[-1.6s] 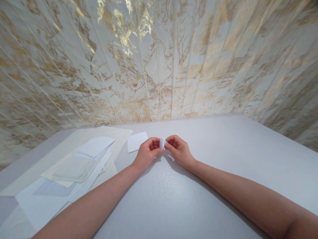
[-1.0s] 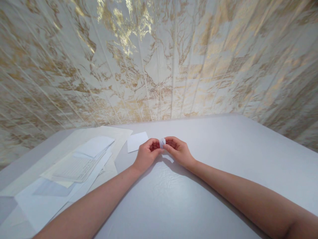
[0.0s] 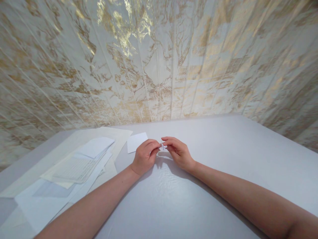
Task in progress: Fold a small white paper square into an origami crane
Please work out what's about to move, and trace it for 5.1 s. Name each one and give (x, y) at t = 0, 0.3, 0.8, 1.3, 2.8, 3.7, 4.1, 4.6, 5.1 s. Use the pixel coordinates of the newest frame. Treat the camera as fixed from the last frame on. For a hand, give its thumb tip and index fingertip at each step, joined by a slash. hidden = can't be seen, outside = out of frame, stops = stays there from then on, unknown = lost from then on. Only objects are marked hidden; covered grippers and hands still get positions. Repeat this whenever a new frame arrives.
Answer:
left hand: (157, 148)/(162, 149) (159, 148)/(162, 150) (161, 148)/(160, 145) (163, 152)/(159, 154) (162, 151)/(160, 150) (161, 148)/(161, 144) (160, 145)/(159, 147) (161, 149)/(159, 147) (158, 146)/(158, 147)
right hand: (168, 146)/(163, 147) (166, 148)/(162, 150) (165, 149)/(162, 149) (163, 150)/(165, 151) (165, 150)/(166, 151) (161, 150)/(161, 151) stops

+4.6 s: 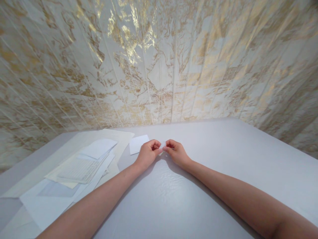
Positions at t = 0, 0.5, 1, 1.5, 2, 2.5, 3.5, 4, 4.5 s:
left hand: (163, 150)/(161, 148) (160, 148)/(160, 149) (160, 146)/(157, 147) (161, 147)/(157, 139) (159, 146)/(158, 149) (159, 146)/(157, 148) stops

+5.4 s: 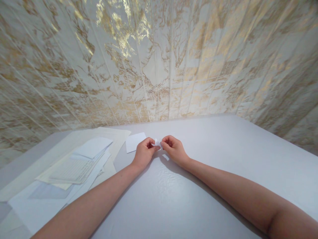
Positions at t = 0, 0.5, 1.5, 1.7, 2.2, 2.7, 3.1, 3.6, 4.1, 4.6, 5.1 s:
left hand: (160, 148)/(155, 147) (160, 148)/(154, 148) (160, 151)/(157, 148) (160, 150)/(156, 149) (161, 148)/(154, 147) (160, 145)/(154, 145) (160, 144)/(152, 146) (158, 143)/(152, 144) (160, 145)/(155, 146) (160, 146)/(155, 148) (156, 141)/(155, 146)
right hand: (161, 143)/(163, 145) (163, 145)/(163, 147) (163, 147)/(161, 149) (162, 147)/(162, 148) (162, 145)/(162, 147) (162, 143)/(163, 146) (161, 143)/(164, 146) (159, 146)/(160, 147) (160, 146)/(162, 150) (160, 146)/(162, 149) (159, 149)/(163, 150)

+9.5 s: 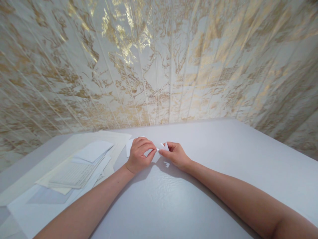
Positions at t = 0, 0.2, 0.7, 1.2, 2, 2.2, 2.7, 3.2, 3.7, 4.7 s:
left hand: (155, 149)/(155, 151) (155, 148)/(155, 151) (155, 149)/(157, 151) (157, 149)/(160, 149) (157, 148)/(158, 149) (158, 149)/(158, 149) (159, 148)/(158, 150) (158, 148)/(158, 151) (157, 149)/(156, 150) (158, 148)/(151, 143)

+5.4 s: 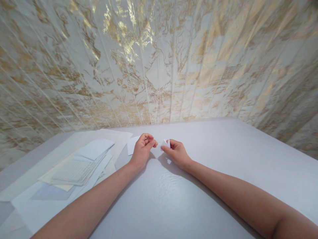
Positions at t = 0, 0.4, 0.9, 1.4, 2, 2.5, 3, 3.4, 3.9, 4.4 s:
small white folded origami paper: (163, 145) (162, 146) (163, 145) (161, 147) (162, 145) (159, 145) stops
left hand: (155, 141)/(153, 139) (159, 147)/(157, 150) (159, 145)/(158, 149) (156, 144)/(157, 146) (160, 147)/(158, 149) (161, 148)/(157, 149) (162, 149)/(156, 147) (161, 149)/(155, 147) stops

